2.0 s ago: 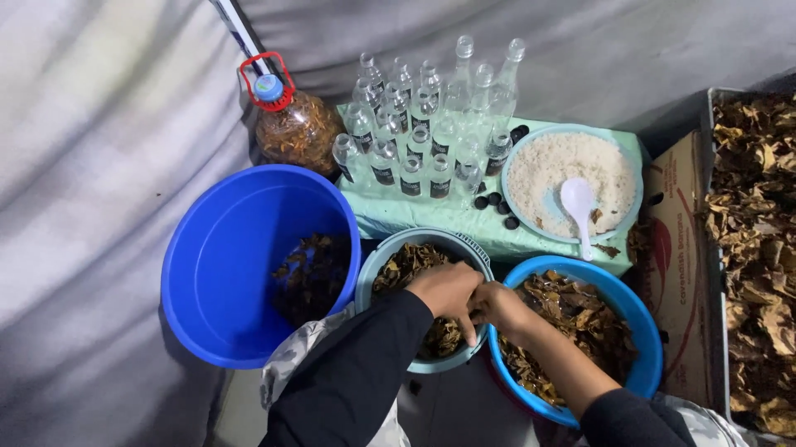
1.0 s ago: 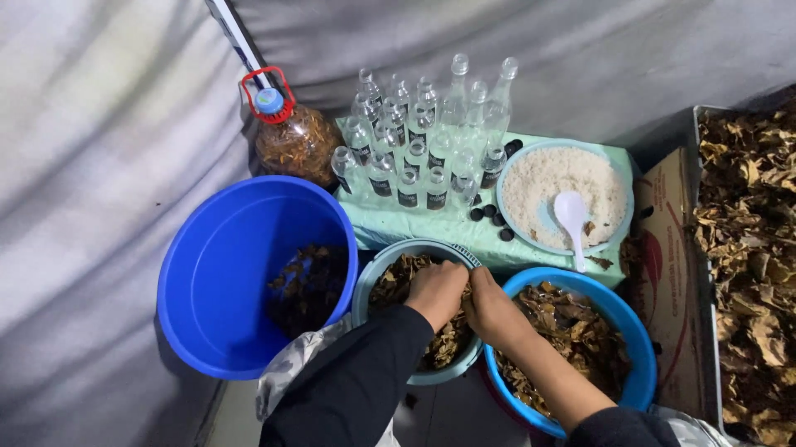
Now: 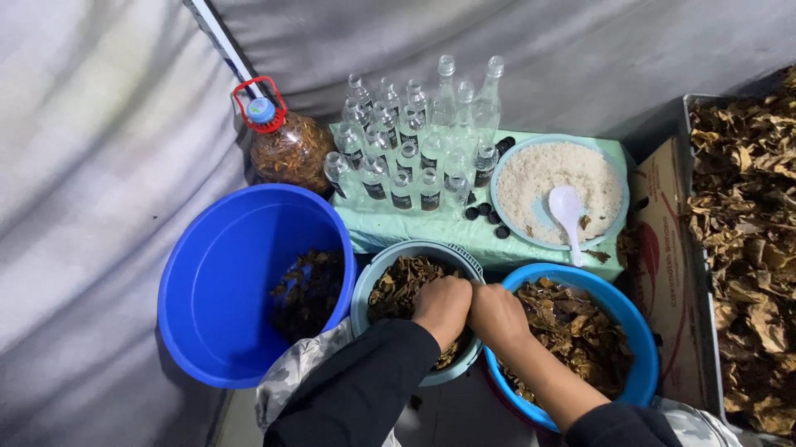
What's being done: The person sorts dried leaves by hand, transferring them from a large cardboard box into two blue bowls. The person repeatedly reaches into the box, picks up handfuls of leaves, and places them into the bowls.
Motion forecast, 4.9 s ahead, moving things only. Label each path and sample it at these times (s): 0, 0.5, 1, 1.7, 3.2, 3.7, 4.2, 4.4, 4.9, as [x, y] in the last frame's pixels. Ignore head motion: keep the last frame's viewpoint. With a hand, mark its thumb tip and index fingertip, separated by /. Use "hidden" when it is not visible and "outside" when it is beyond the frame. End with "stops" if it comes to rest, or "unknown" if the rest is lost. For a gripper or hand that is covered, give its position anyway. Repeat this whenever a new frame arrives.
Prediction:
left hand: [454, 293]/[453, 310] [455, 289]/[452, 297] [458, 295]/[455, 305] [449, 284]/[451, 268] [458, 291]/[457, 290] [454, 287]/[452, 276] [457, 286]/[458, 281] [452, 288]/[450, 275] [456, 289]/[452, 301]
right hand: [474, 301]/[474, 298] [477, 291]/[474, 271] [473, 291]/[482, 303] [471, 286]/[471, 268] [476, 295]/[478, 297] [473, 294]/[477, 279] [471, 295]/[477, 303] [473, 289]/[477, 283] [465, 288]/[476, 298]

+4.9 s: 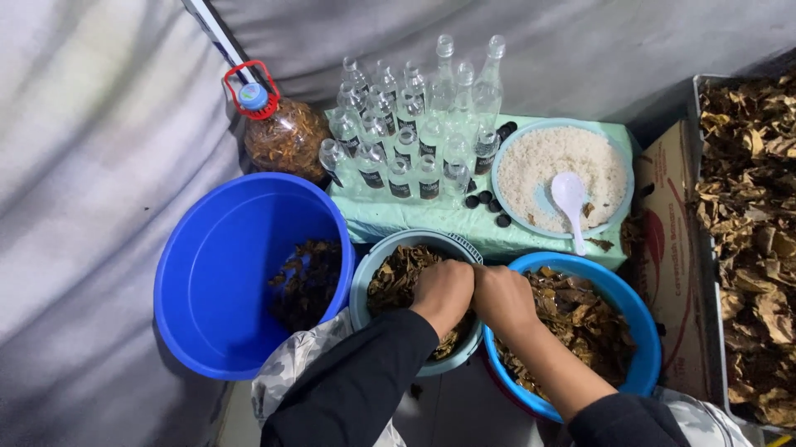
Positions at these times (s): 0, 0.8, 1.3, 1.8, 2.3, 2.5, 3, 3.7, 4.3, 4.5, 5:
left hand: [457, 278]/[452, 289] [456, 277]/[453, 283] [463, 273]/[461, 273] [453, 271]/[452, 271] [460, 272]/[458, 280] [456, 271]/[455, 277] [459, 271]/[455, 289] [456, 278]/[455, 273] [459, 272]/[460, 271] [462, 270]/[459, 272] [453, 268]/[450, 270]
right hand: [466, 276]/[477, 286] [481, 274]/[479, 266] [478, 274]/[486, 286] [480, 271]/[477, 264] [475, 278]/[479, 287] [480, 275]/[480, 269] [480, 273]/[481, 275] [476, 272]/[474, 256] [478, 277]/[483, 284] [476, 278]/[478, 282] [473, 276]/[479, 262]

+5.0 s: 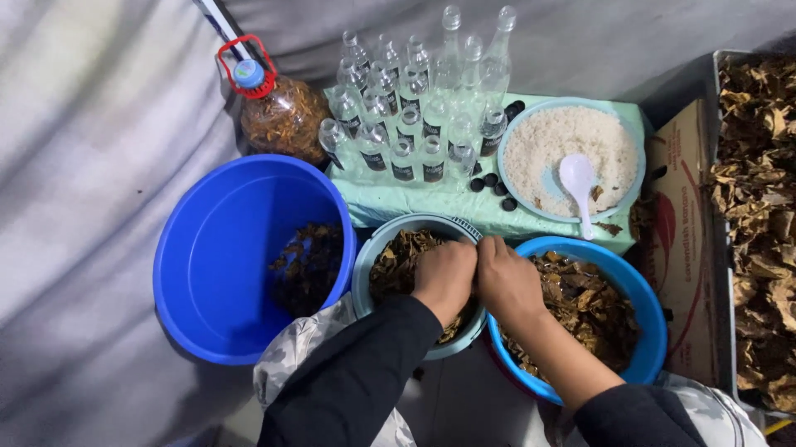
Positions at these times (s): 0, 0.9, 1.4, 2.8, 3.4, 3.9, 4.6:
left hand: [461, 258]/[457, 260] [459, 262]/[454, 239] [466, 261]/[461, 276] [462, 257]/[458, 257] [464, 259]/[461, 269] [444, 243]/[439, 238] [463, 255]/[463, 251]
right hand: [481, 266]/[486, 252] [477, 264]/[475, 237] [482, 265]/[490, 274] [481, 259]/[479, 241] [474, 265]/[482, 268] [474, 264]/[471, 243] [480, 268]/[485, 273]

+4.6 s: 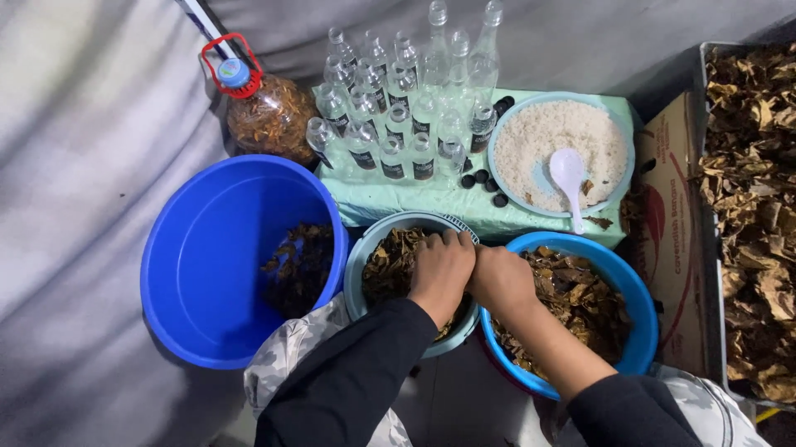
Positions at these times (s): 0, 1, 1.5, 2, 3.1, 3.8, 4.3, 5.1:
left hand: [453, 252]/[454, 248] [460, 256]/[456, 256] [451, 258]/[453, 247] [457, 258]/[455, 242] [460, 248]/[456, 250] [453, 265]/[448, 272] [448, 271]/[437, 243] [780, 228]/[794, 199]
right hand: [471, 263]/[477, 269] [475, 268]/[484, 278] [470, 263]/[480, 259] [474, 264]/[482, 266] [471, 262]/[484, 282] [471, 275]/[475, 270] [478, 296]/[484, 259] outside

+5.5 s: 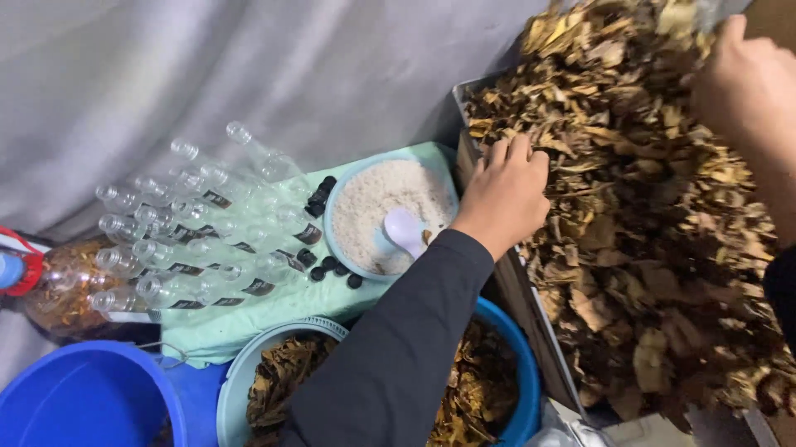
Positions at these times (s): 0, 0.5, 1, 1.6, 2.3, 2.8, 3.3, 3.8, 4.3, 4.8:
handful of dried brown leaves: hidden [603, 155] [592, 157] [587, 149] [518, 194] [365, 341] [317, 385] [320, 403] [327, 378] [331, 377]
left hand: [532, 194]/[532, 171] [579, 175]/[586, 157] [595, 170]/[565, 184] [582, 182]/[577, 160] [507, 209]/[519, 184] [362, 381]/[351, 329] [311, 397]/[302, 356] [322, 387]/[305, 347] [324, 395]/[312, 344] [323, 404]/[328, 366]
right hand: [695, 76]/[730, 54] [634, 161]/[649, 155] [694, 92]/[694, 79] [618, 170]/[620, 176] [629, 96]/[631, 95] [375, 344]/[374, 330] [319, 409]/[309, 400] [332, 431]/[284, 374] [342, 392]/[300, 359] [348, 372]/[318, 345]

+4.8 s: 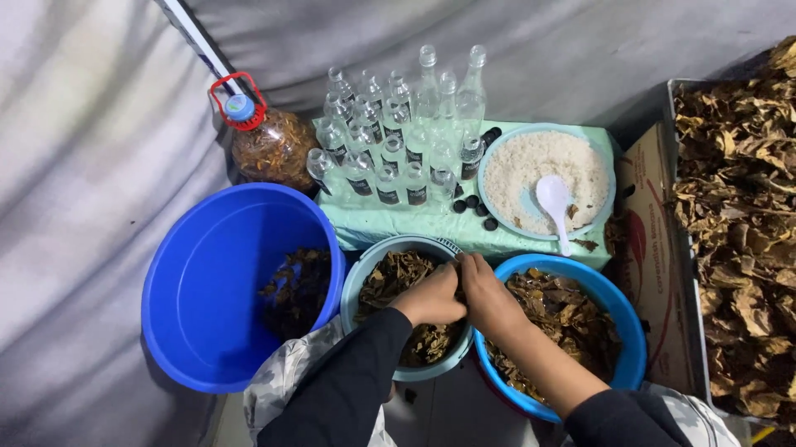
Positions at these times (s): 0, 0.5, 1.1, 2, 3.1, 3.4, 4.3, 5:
left hand: [453, 298]/[456, 277] [429, 295]/[435, 257] [434, 281]/[432, 290] [438, 282]/[436, 284] [435, 278]/[435, 282] [443, 276]/[439, 289] [437, 272]/[435, 280] [426, 271]/[423, 257]
right hand: [472, 288]/[458, 255] [451, 315]/[453, 254] [460, 297]/[443, 238] [461, 288]/[459, 270] [461, 278]/[458, 262] [466, 273]/[463, 273] [456, 275]/[464, 283] [447, 273]/[444, 252]

